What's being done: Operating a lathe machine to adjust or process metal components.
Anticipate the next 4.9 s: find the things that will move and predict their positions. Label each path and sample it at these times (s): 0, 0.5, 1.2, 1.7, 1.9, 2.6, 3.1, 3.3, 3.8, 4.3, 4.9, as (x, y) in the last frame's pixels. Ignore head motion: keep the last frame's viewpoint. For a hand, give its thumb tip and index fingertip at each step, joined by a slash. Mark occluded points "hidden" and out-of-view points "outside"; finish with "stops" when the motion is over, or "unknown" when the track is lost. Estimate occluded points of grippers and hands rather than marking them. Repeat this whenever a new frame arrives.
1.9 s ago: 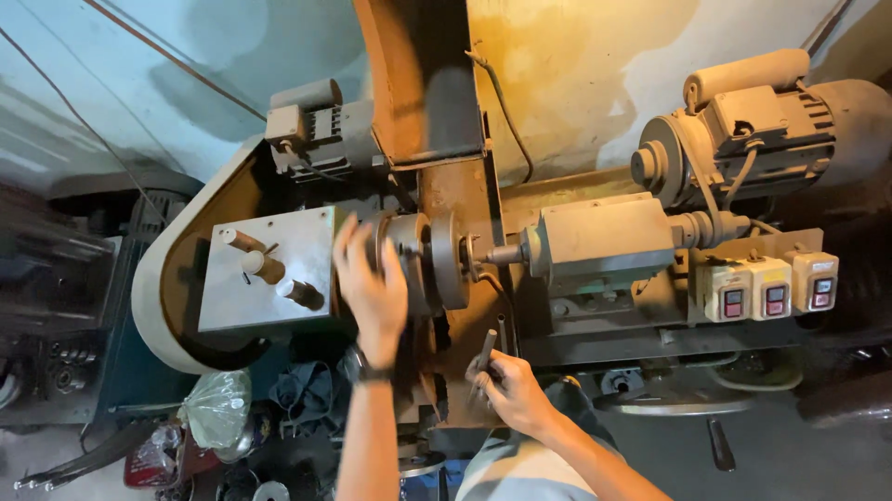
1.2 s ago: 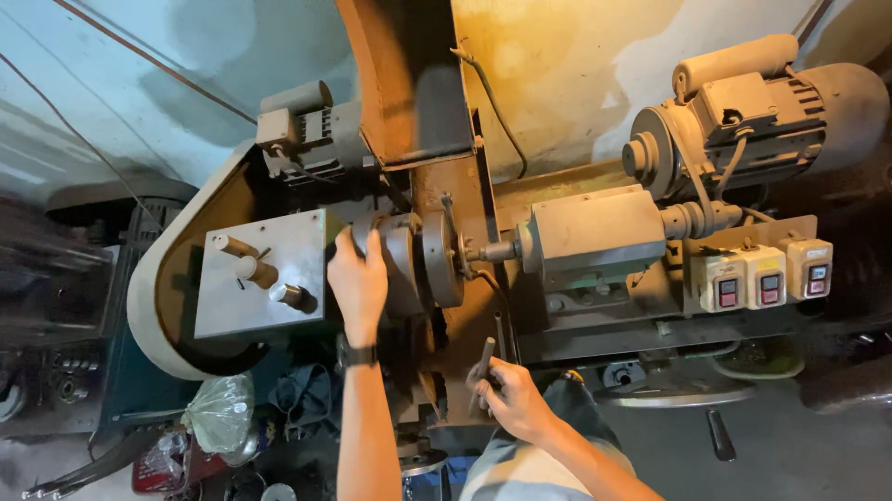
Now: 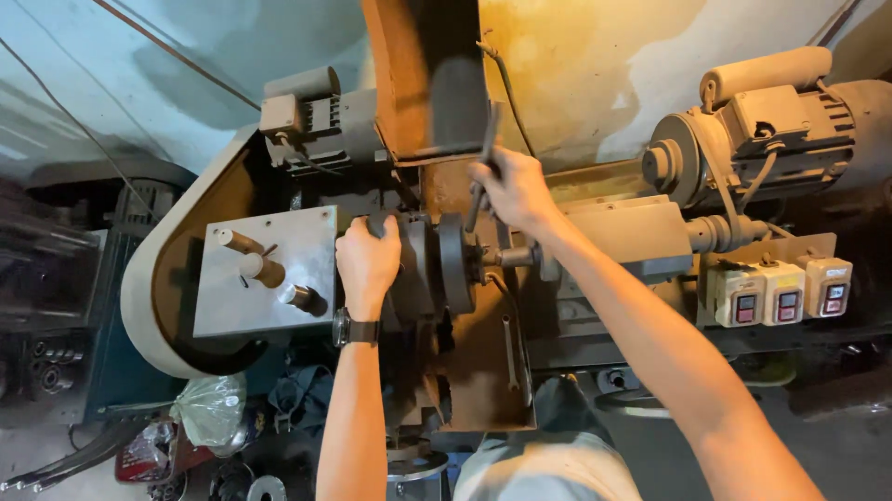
T-handle chuck key: (484, 166) (466, 171) (464, 354) (484, 375) (486, 376) (496, 379) (502, 377) (502, 383) (515, 324) (467, 173) (468, 176)
left hand: (387, 221)/(370, 226) (386, 221)/(368, 226) (384, 265)/(360, 248) (385, 259)/(361, 244) (397, 201)/(369, 201) (381, 307)/(339, 290) (381, 258)/(353, 242) (399, 324)/(363, 307) (386, 220)/(369, 226) (381, 230)/(367, 236) (384, 234)/(364, 236)
right hand: (470, 170)/(482, 187) (461, 180)/(467, 198) (452, 371)/(460, 373) (477, 393)/(480, 392) (477, 396)/(483, 397) (487, 393)/(490, 395) (493, 393)/(496, 397) (492, 399)/(497, 402) (502, 339)/(501, 343) (460, 178)/(469, 194) (460, 178)/(469, 196)

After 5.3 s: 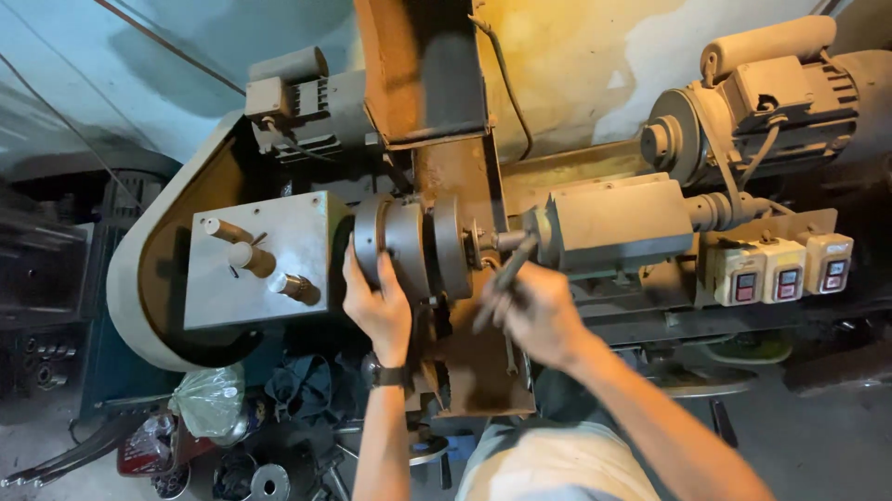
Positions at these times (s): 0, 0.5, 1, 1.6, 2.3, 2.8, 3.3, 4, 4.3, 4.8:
T-handle chuck key: (505, 281) (480, 362) (481, 359) (484, 350) (493, 346) hidden hidden hidden hidden hidden
slim metal wrench: (510, 354) (510, 354) (510, 354) (510, 354) (510, 354) (510, 354) (506, 363) (510, 313) (497, 300) (496, 296)
left hand: (384, 254)/(356, 241) (384, 260)/(359, 243) (402, 306)/(368, 292) (377, 217)/(354, 215) (386, 218)/(358, 206) (375, 199)/(359, 210) (377, 192)/(360, 198) stops
right hand: (486, 282)/(490, 296) (479, 378)/(480, 378) (477, 370)/(477, 371) (480, 368)/(479, 367) (487, 351)/(481, 360) (480, 283)/(489, 291) (491, 321)/(492, 301) (491, 264)/(498, 254) (486, 259)/(491, 257) (483, 259)/(488, 257)

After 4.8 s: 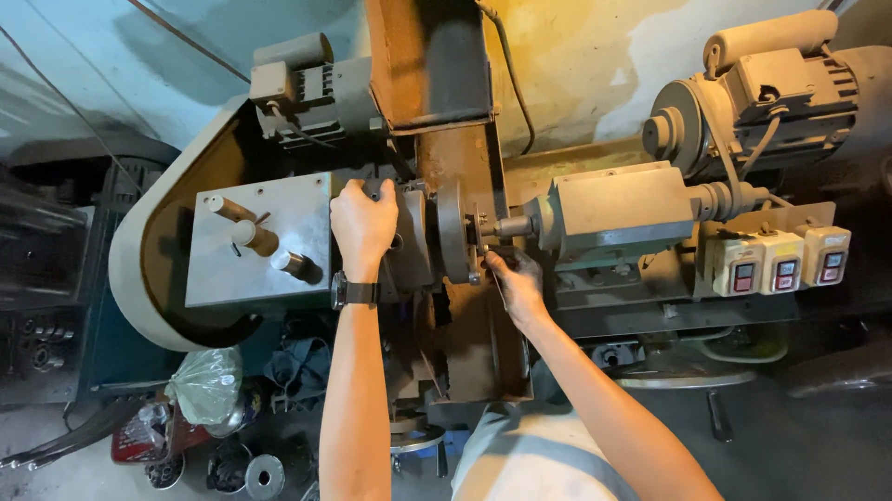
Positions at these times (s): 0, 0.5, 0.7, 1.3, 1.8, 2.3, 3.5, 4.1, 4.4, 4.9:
round metal lathe chuck: (411, 237) (408, 235) (408, 241) (411, 240) (404, 207) (447, 256) hidden hidden hidden hidden
curved metal chuck guard: (431, 63) (431, 63) (431, 63) (431, 63) (431, 63) outside (449, 236) (468, 259) stops
slim metal wrench: (498, 278) (504, 270) (506, 273) (495, 279) (506, 309) hidden hidden hidden hidden hidden
small metal handwheel: (415, 440) (415, 440) (415, 440) (415, 440) (415, 440) (415, 440) (415, 440) (373, 431) (389, 424) (386, 428)
left hand: (384, 183)/(363, 187) (382, 187)/(363, 186) (383, 221)/(361, 210) (385, 224)/(361, 214) (420, 207)/(400, 176) outside (463, 377)/(447, 367) (427, 454)/(412, 452) (398, 451)/(394, 451) (385, 458)/(382, 459)
right hand: (485, 252)/(490, 250) (500, 254)/(502, 253) (504, 261)/(504, 261) (489, 263)/(490, 262) (536, 277)/(531, 261) (573, 212)/(579, 190) (575, 360)/(570, 358) (406, 458)/(399, 442) (412, 446)/(405, 430) (433, 421)/(434, 405)

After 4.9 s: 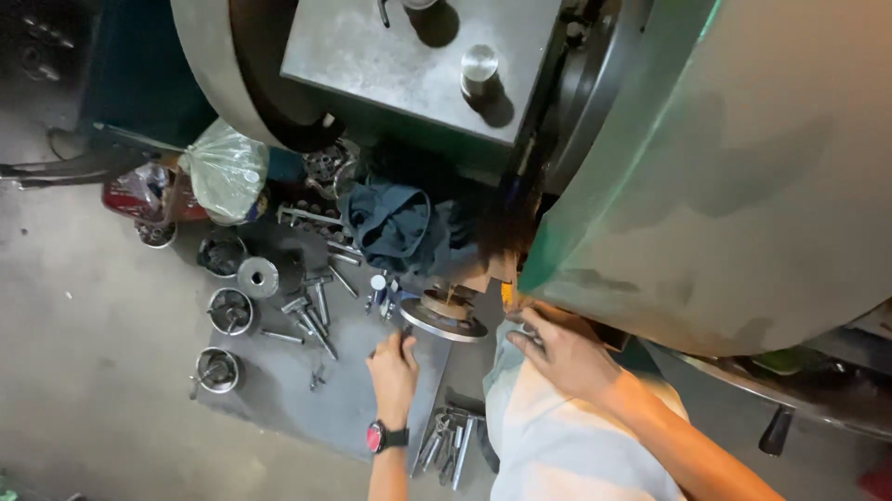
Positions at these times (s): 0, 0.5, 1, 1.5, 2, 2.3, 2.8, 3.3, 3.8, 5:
small metal handwheel: (442, 320) (455, 330) (456, 334) (447, 331) (487, 371) (481, 359) (473, 342) (473, 342) (473, 342) (429, 315)
left hand: (411, 341)/(405, 339) (400, 339)/(393, 338) (434, 323)/(404, 324) (409, 309)/(407, 313) (501, 384)/(503, 390) outside outside outside (707, 451)/(706, 425) (407, 303)/(388, 310)
right hand: (515, 345)/(514, 324) (518, 349)/(522, 337) (519, 360)/(520, 337) (521, 362)/(522, 343) (687, 403)/(706, 404) outside outside outside (820, 453)/(820, 440) (567, 393)/(554, 354)

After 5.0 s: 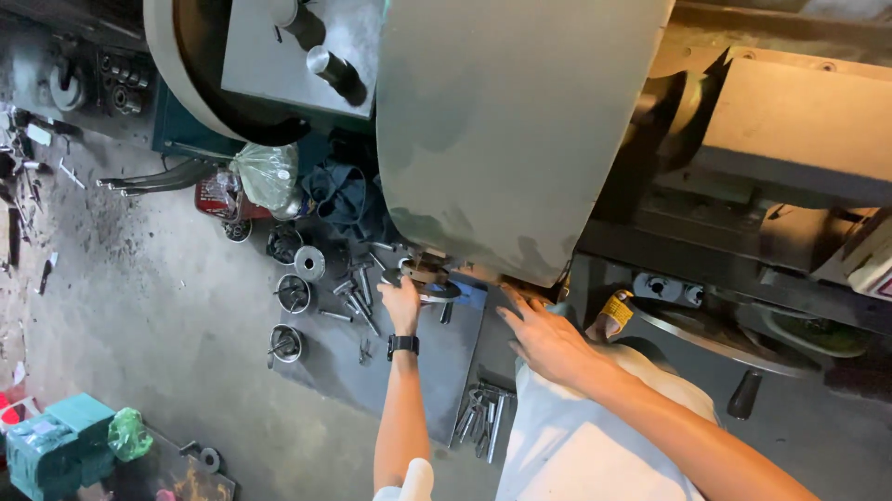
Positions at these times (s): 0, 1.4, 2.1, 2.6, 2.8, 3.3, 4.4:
small metal handwheel: (422, 285) (426, 284) (431, 284) (433, 286) (434, 286) (435, 286) (461, 324)
left hand: (405, 276)/(391, 283) (403, 271)/(390, 279) (403, 272)/(392, 279) (406, 273)/(394, 279) (406, 273)/(395, 280) (405, 273)/(398, 280) (390, 276)/(380, 301)
right hand: (515, 343)/(504, 310) (520, 340)/(511, 307) (522, 341)/(513, 309) (525, 342)/(515, 310) (525, 342)/(515, 309) (523, 342)/(516, 310) (749, 389)/(801, 376)

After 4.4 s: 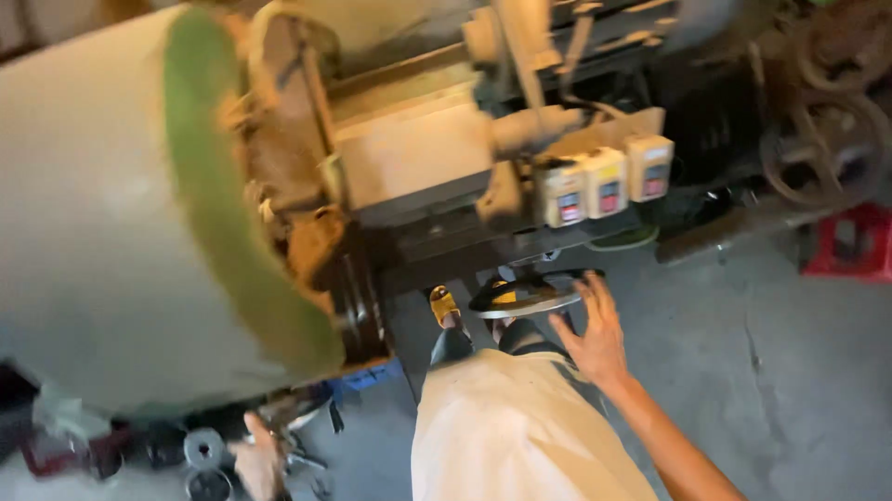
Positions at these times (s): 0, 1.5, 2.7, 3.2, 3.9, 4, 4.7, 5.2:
large handwheel with black crank: (537, 295) (524, 304) (522, 305) (516, 302) (524, 304) stops
left hand: (259, 417)/(268, 444) (450, 203)/(447, 167) (453, 203)/(452, 170) (458, 203)/(460, 169) (457, 202)/(462, 170) (456, 202)/(460, 169) (455, 206)/(461, 169) (449, 205)/(450, 171)
right hand: (547, 321)/(569, 288) (470, 343)/(474, 349) (470, 345)/(473, 349) (581, 303)/(583, 310) (464, 345)/(469, 351) (489, 342)/(492, 346) (540, 330)/(544, 333) (483, 344)/(487, 346)

